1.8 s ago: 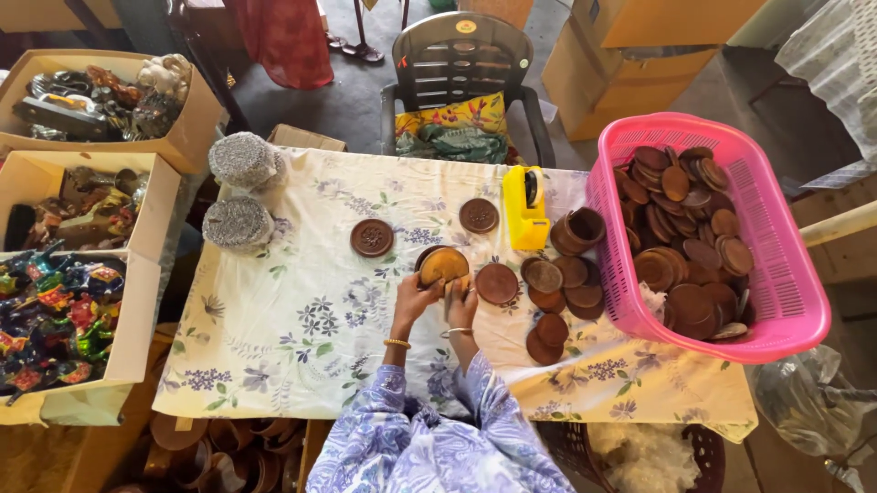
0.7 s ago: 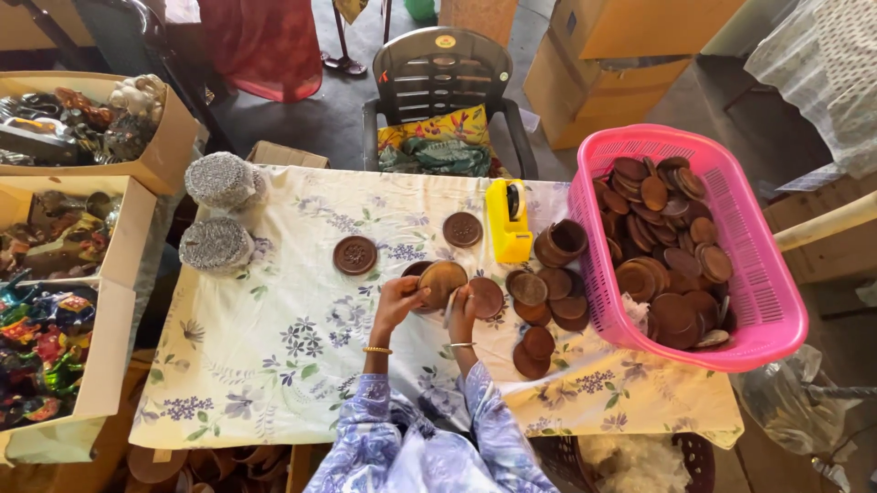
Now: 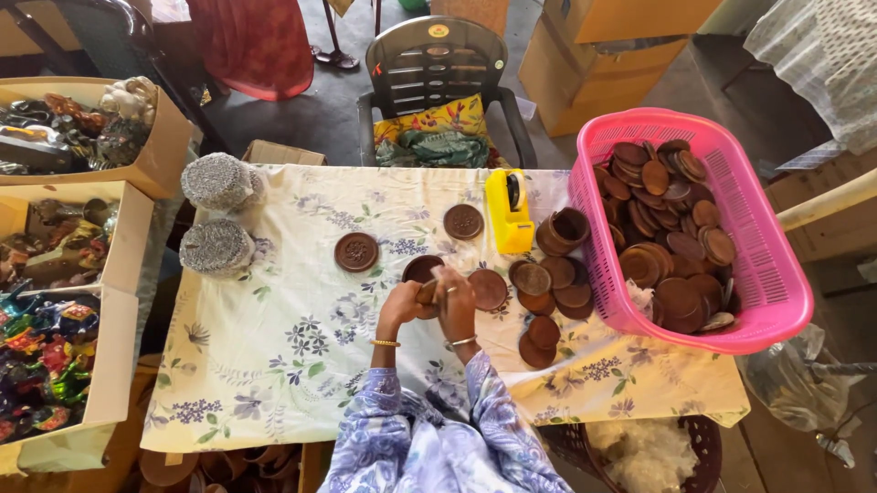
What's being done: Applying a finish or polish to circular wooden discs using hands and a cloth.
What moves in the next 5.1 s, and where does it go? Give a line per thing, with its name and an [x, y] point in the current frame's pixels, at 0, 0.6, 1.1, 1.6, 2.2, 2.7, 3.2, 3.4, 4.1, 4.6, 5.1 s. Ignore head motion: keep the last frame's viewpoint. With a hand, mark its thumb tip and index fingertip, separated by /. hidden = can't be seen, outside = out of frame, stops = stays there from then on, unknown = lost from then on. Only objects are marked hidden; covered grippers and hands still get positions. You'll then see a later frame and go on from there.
golden-brown wooden disc: [432, 292] [439, 273] [431, 289] [431, 282] [436, 283] [432, 296] [439, 279] [439, 274] [423, 306] [439, 295] [430, 298]
small pale polishing cloth: [441, 277] [458, 289] [441, 275] [452, 283] [455, 288] [452, 283] [449, 297] [444, 299] [420, 287] [455, 289] [425, 278]
left hand: [427, 308]/[422, 298] [436, 286]/[428, 284] [426, 302]/[422, 292] [427, 299]/[423, 293] [428, 291]/[423, 285] [428, 303]/[423, 297] [432, 286]/[430, 283] [433, 281]/[429, 279] [421, 309]/[419, 306] [438, 302]/[435, 300] [429, 306]/[429, 296]
right hand: [438, 284]/[436, 268] [458, 281]/[454, 289] [442, 284]/[439, 263] [456, 278]/[450, 274] [455, 289]/[462, 273] [453, 290]/[454, 274] [457, 281]/[452, 280] [455, 284]/[450, 280] [425, 300]/[417, 278] [461, 282]/[455, 277] [432, 285]/[428, 271]

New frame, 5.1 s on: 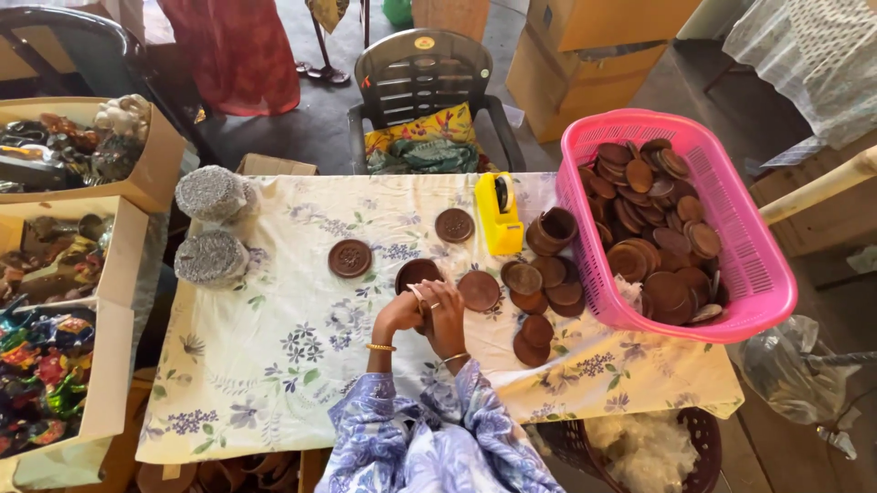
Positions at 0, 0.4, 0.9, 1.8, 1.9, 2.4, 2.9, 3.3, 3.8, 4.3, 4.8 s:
golden-brown wooden disc: [426, 310] [445, 288] [431, 300] [434, 286] [432, 281] [428, 280] hidden hidden hidden [434, 288] [423, 288]
small pale polishing cloth: [419, 289] [463, 294] [444, 276] hidden hidden hidden hidden hidden hidden [450, 280] [433, 277]
left hand: [425, 317]/[425, 307] [442, 302]/[441, 299] [435, 291]/[442, 293] [406, 260]/[422, 274] [402, 257]/[424, 276] [417, 257]/[429, 274] [424, 261]/[432, 289] [428, 261]/[433, 290] [433, 267]/[441, 288] [424, 264]/[428, 264] [389, 260]/[431, 260]
right hand: [426, 295]/[423, 282] [464, 291]/[457, 290] [444, 282]/[447, 264] [406, 296]/[412, 265] [408, 301]/[418, 270] [417, 294]/[428, 262] [426, 288]/[431, 262] [430, 281]/[433, 260] [425, 297]/[436, 268] [458, 284]/[453, 269] [434, 281]/[432, 260]

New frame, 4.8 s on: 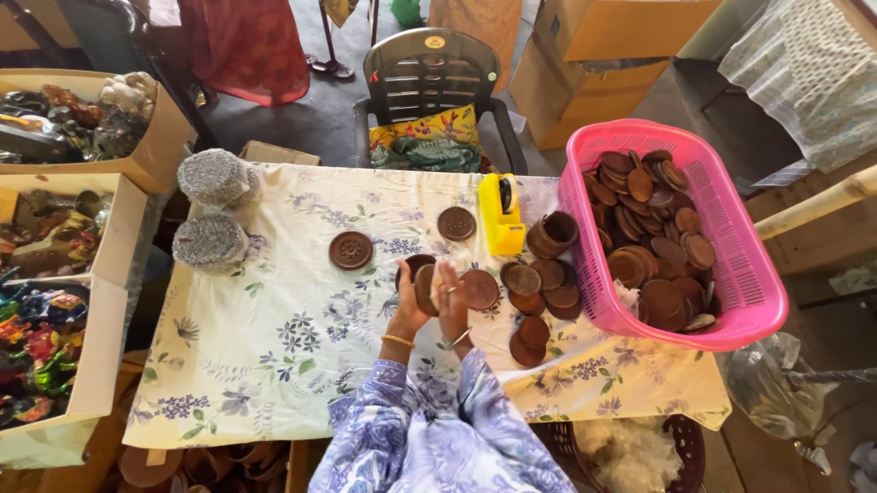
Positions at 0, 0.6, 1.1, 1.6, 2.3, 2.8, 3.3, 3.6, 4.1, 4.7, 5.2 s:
golden-brown wooden disc: [429, 289] [440, 292] [449, 295] [449, 286] [448, 283] [462, 296] [456, 295] [458, 288] [431, 276] [419, 275] [417, 273]
small pale polishing cloth: [441, 279] [461, 273] [453, 266] [448, 278] [456, 276] [457, 277] [464, 293] [467, 300] [471, 311] [465, 313] [462, 314]
left hand: [398, 259]/[439, 262] [426, 260]/[453, 258] [424, 267]/[447, 264] [422, 284]/[431, 260] [424, 265]/[450, 259] [455, 296]/[472, 282] [448, 269]/[454, 288] [458, 269]/[461, 273] [415, 279]/[417, 268] [446, 304]/[429, 272] [434, 313]/[428, 271]
right hand: [443, 283]/[442, 262] [433, 285]/[444, 256] [421, 295]/[417, 265] [416, 291]/[416, 260] [429, 292]/[434, 260] [428, 297]/[419, 273] [468, 285]/[457, 287] [453, 297]/[441, 286] [473, 300]/[471, 303] [468, 305]/[468, 304] [464, 309]/[470, 305]

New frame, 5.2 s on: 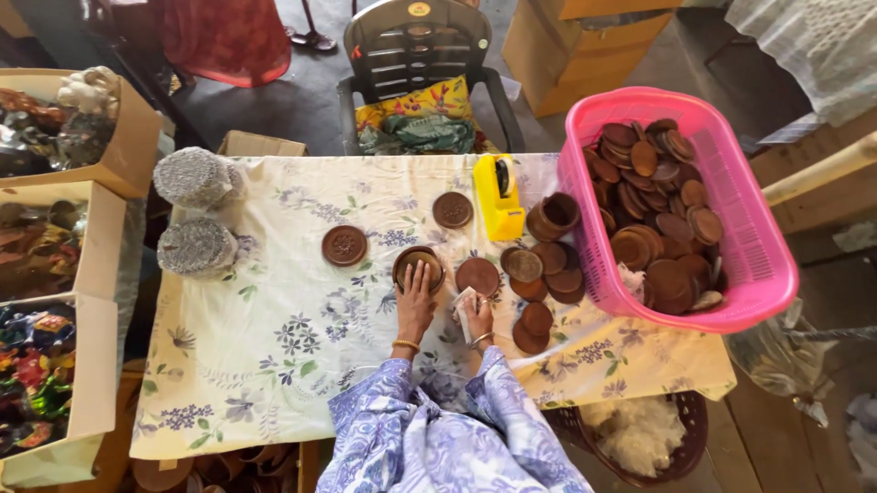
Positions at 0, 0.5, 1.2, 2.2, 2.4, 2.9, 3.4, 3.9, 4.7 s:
golden-brown wooden disc: [418, 271] [439, 269] stops
reddish-brown wooden disc: [477, 278] [477, 278] [474, 292] [461, 292] [473, 281] [462, 277] [463, 300] [468, 302] [477, 279]
small pale polishing cloth: [466, 303] [486, 282] [472, 299] [462, 303] [472, 299] [465, 285] [463, 278] [472, 277] [482, 287]
left hand: [437, 305]/[428, 264] [440, 312]/[431, 268] [446, 314]/[433, 262] [439, 285]/[466, 282] [445, 283]/[474, 275] [442, 287]/[459, 292] [445, 290]/[468, 297] [449, 296]/[456, 311] [463, 261]/[463, 261]
right hand: [467, 297]/[473, 292] [475, 286]/[501, 266] [457, 309]/[477, 279] [461, 306]/[460, 297] [470, 288]/[471, 282] [463, 285]/[463, 265] [468, 283]/[465, 266] [477, 272]/[470, 266] [495, 271]/[485, 270]

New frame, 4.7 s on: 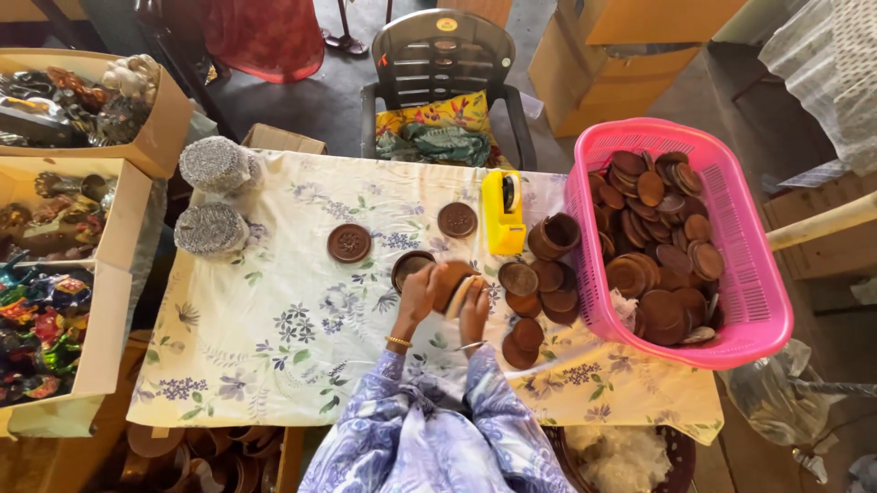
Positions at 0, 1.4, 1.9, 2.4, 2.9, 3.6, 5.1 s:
reddish-brown wooden disc: [452, 286] [438, 298] [440, 303] [449, 281] [438, 299] [445, 298] [445, 274]
small pale polishing cloth: [460, 296] [461, 291] [463, 296] [455, 308] [443, 282] [459, 293] [434, 268]
left hand: [440, 267]/[442, 267] [440, 299]/[433, 287] [441, 302]/[435, 292] [443, 286]/[440, 279] [443, 309]/[437, 299] [445, 306]/[446, 291] [422, 268]/[438, 281]
right hand: [474, 281]/[467, 279] [456, 286]/[456, 281] [453, 286]/[450, 273] [465, 290]/[462, 286] [446, 297]/[438, 279] [462, 288]/[459, 276] [431, 296]/[434, 268]

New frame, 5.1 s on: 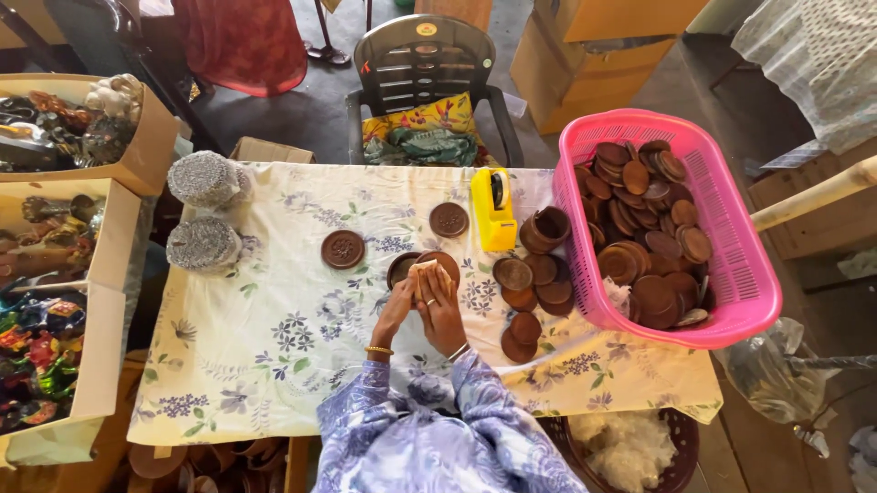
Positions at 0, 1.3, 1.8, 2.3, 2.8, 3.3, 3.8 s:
reddish-brown wooden disc: [437, 275] [417, 272] [428, 274] [434, 270] [433, 265] [433, 278] [428, 316]
small pale polishing cloth: [425, 270] [432, 280] [432, 294] [424, 284] [427, 271] [424, 275] [429, 285]
left hand: [413, 271]/[430, 282] [396, 263]/[402, 281] [408, 265]/[412, 274] [410, 268]/[420, 280] [409, 264]/[420, 273] [404, 273]/[419, 263] [419, 297]/[425, 288]

